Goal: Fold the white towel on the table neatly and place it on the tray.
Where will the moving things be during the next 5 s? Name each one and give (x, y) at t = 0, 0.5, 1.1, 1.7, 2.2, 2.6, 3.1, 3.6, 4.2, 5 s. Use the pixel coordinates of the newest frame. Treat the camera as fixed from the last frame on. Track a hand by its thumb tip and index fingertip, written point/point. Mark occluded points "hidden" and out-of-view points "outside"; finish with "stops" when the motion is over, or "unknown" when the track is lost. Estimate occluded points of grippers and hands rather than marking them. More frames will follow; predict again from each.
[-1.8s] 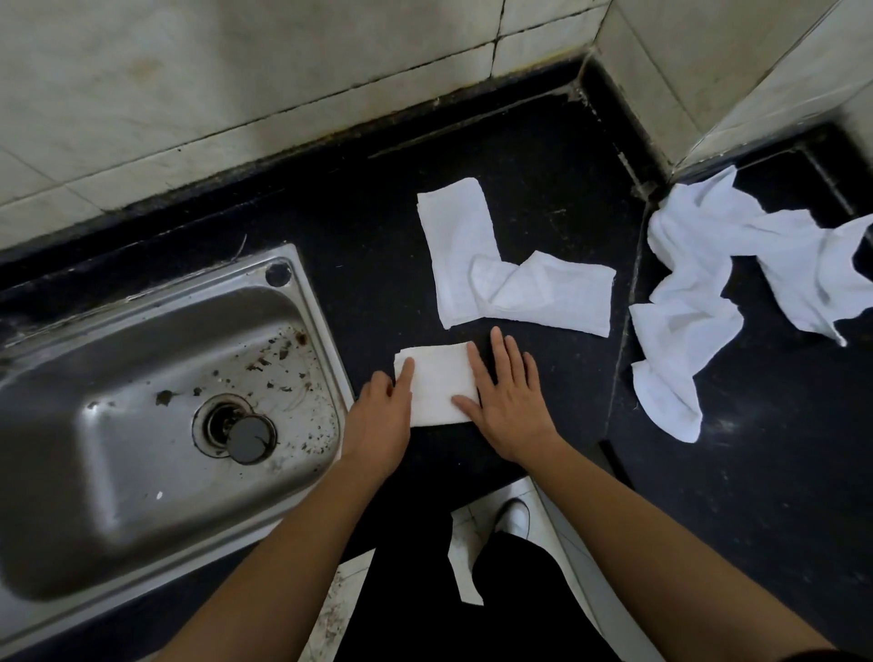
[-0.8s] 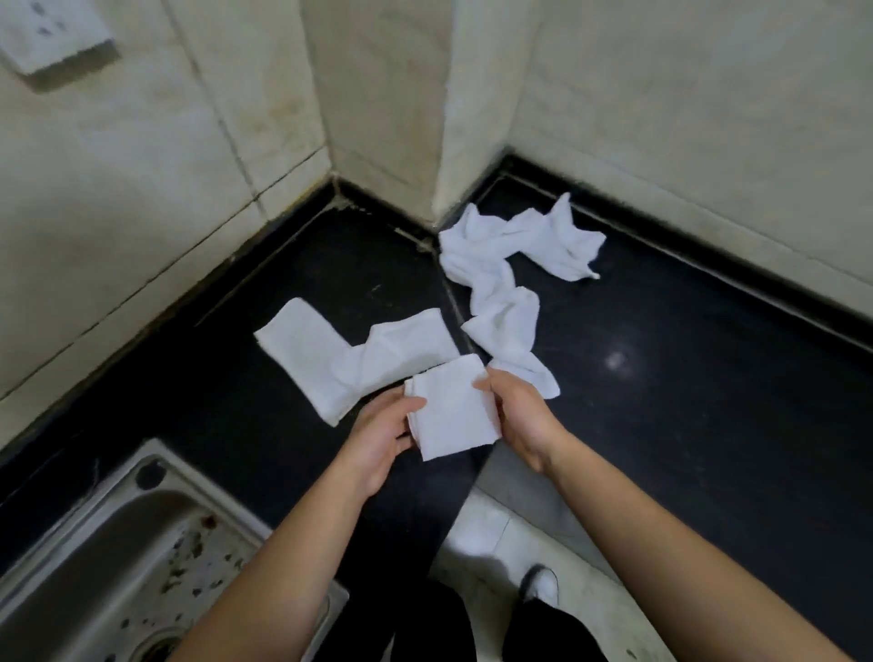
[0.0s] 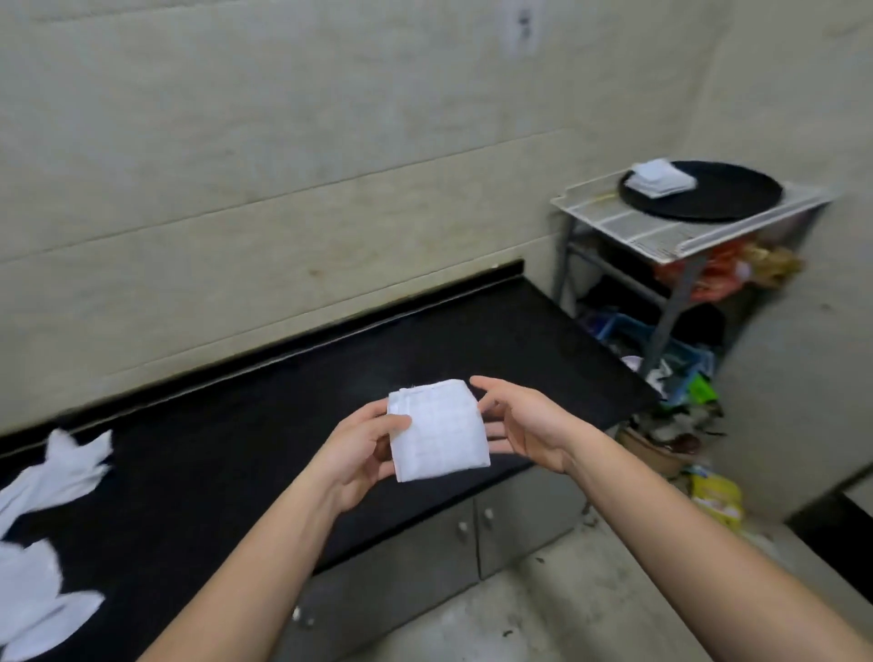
white towel: (438, 430) (631, 326) (718, 194) (679, 153) (662, 162) (660, 171) (672, 152) hidden hidden hidden
left hand: (408, 423)/(415, 405) (600, 306)/(610, 309) (691, 189)/(695, 184) (655, 160)/(651, 153) (638, 165)/(626, 167) (653, 175)/(635, 166) (629, 133)/(600, 126) (474, 245)/(429, 228) outside outside
right hand: (480, 408)/(468, 387) (669, 306)/(646, 313) (741, 186)/(725, 176) (685, 153)/(678, 146) (670, 157)/(662, 154) (661, 167)/(649, 161) (667, 111)/(660, 99) (515, 206)/(487, 169) (202, 509)/(139, 442) outside

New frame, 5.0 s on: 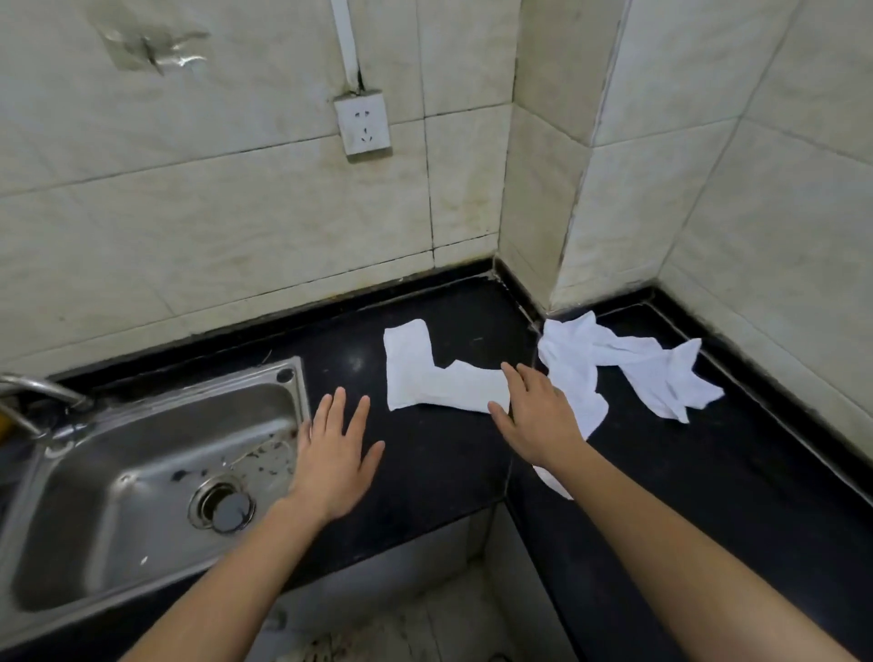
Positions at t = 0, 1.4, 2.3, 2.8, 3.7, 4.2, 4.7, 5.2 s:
white towel: (464, 386) (437, 369) (429, 344) (418, 451) (420, 436) stops
left hand: (379, 437)/(360, 392) (398, 386)/(412, 352) (382, 322)/(383, 318) (349, 519)/(359, 515) (366, 415)/(367, 411) (371, 413)/(362, 400) (394, 433)/(387, 408) (417, 450)/(418, 403)
right hand: (494, 401)/(509, 362) (446, 343)/(447, 343) (489, 337)/(487, 334) (475, 503)/(471, 500) (470, 408)/(472, 405) (469, 405)/(481, 403) (460, 426)/(469, 436) (460, 423)/(470, 425)

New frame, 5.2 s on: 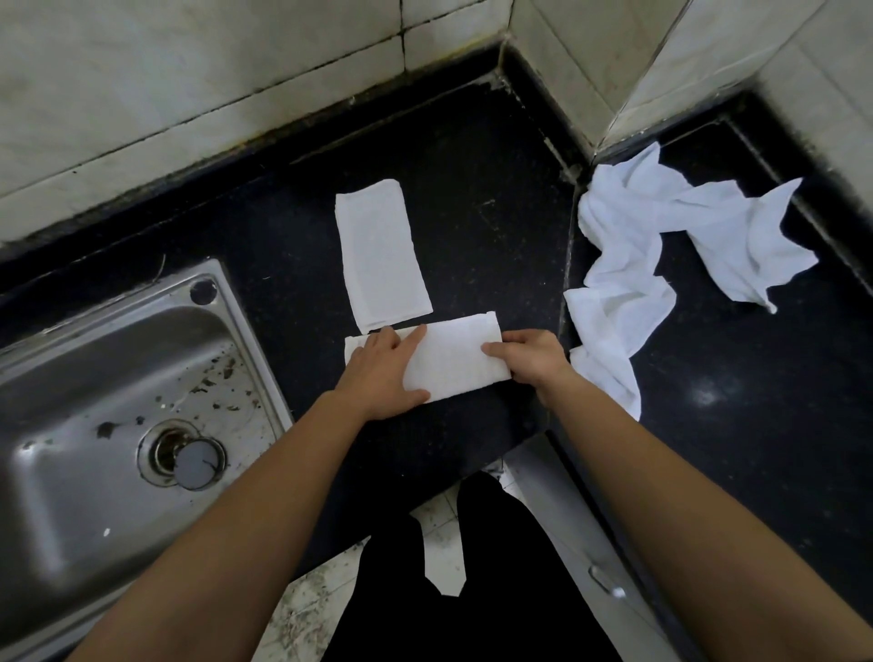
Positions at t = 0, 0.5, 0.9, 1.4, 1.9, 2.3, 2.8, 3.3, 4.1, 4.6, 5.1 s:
white towel: (434, 358) (420, 360) (380, 360) (378, 371) (380, 372) (385, 365) (494, 444) outside hidden hidden hidden
left hand: (430, 390)/(419, 320) (392, 342)/(372, 303) (293, 364)/(299, 364) (361, 388)/(347, 383) (360, 394)/(343, 388) (330, 370)/(327, 371) (451, 392)/(483, 383) outside unknown
right hand: (484, 345)/(492, 339) (471, 331)/(475, 324) (346, 375)/(359, 354) (412, 361)/(411, 336) (402, 365)/(426, 340) (397, 355)/(388, 342) (528, 430)/(508, 405) outside unknown

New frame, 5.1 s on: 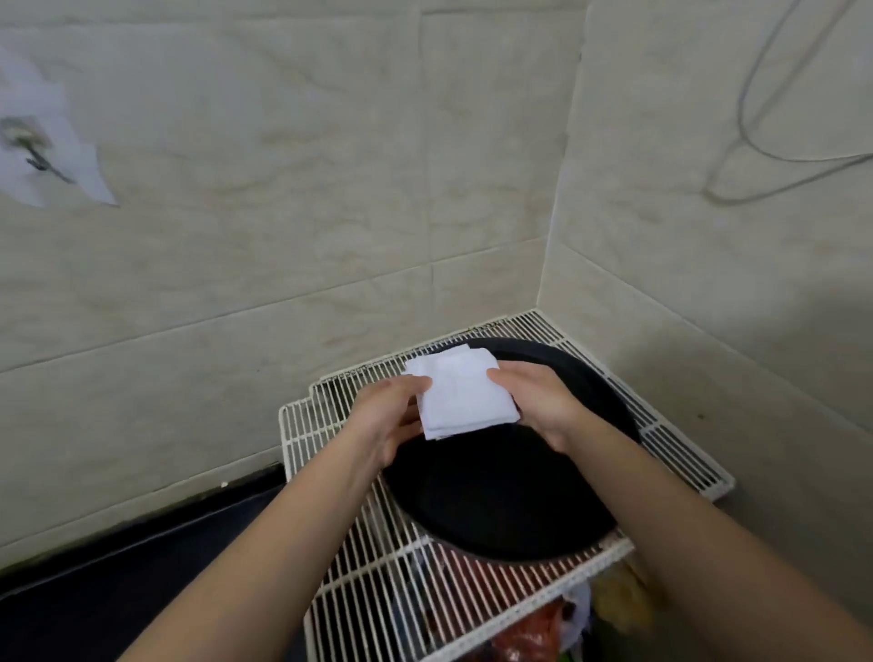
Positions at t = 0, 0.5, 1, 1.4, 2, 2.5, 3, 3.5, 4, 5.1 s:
white towel: (465, 392) (454, 374) (451, 374) (420, 403) hidden hidden hidden hidden hidden hidden
left hand: (431, 386)/(432, 385) (421, 383)/(410, 385) (384, 389)/(382, 395) outside unknown
right hand: (491, 374)/(479, 372) (480, 361)/(479, 354) (481, 358)/(481, 344) (117, 526)/(139, 475) unknown

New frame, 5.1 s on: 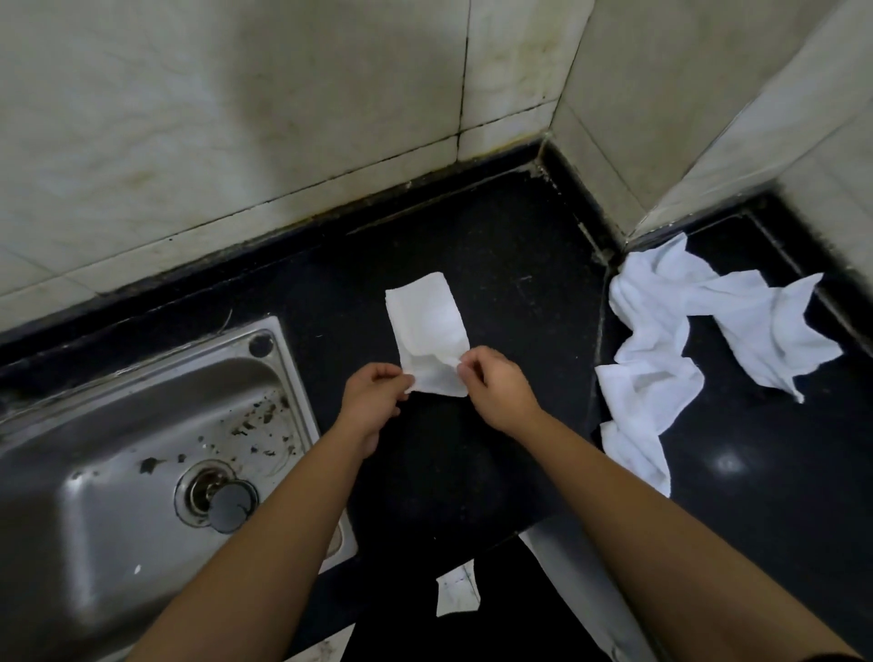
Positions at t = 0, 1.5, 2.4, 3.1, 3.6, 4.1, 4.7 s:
white towel: (428, 333) (474, 278) (467, 430) (468, 394) (468, 391) (468, 393) (477, 391)
left hand: (412, 376)/(406, 373) (386, 289)/(382, 279) (405, 493)/(407, 488) (399, 366)/(395, 361) (402, 361)/(382, 346) (444, 404)/(420, 358) (475, 419)/(461, 350)
right hand: (463, 364)/(462, 367) (564, 324)/(570, 297) (551, 494)/(536, 485) (541, 365)/(538, 356) (539, 357)/(543, 344) (509, 385)/(543, 348) (529, 394)/(534, 394)

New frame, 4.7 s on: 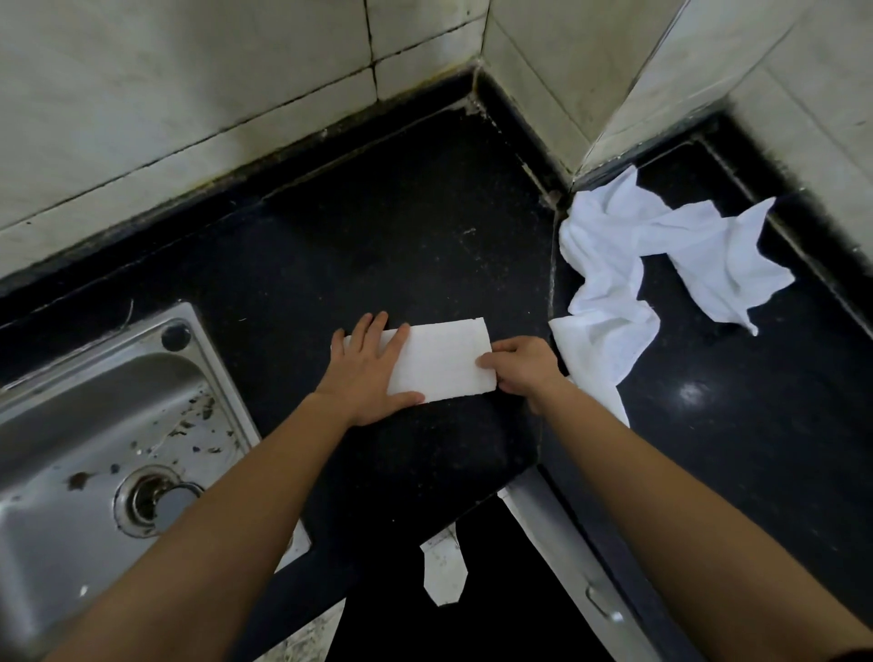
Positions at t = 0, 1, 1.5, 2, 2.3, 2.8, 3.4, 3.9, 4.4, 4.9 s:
white towel: (426, 362) (427, 360) (407, 365) (370, 365) (365, 372) (371, 372) (392, 339) (482, 366) outside hidden
left hand: (423, 392)/(403, 320) (422, 394)/(404, 321) (378, 334)/(343, 299) (304, 349)/(314, 356) (324, 365)/(317, 363) (335, 390)/(327, 383) (320, 357)/(323, 349) (424, 305)/(453, 317) outside unknown
right hand: (478, 359)/(484, 358) (472, 363)/(486, 357) (473, 351)/(472, 346) (322, 402)/(344, 372) (397, 372)/(394, 357) (402, 372)/(420, 360) (389, 331)/(389, 310) (532, 380)/(516, 352) outside unknown

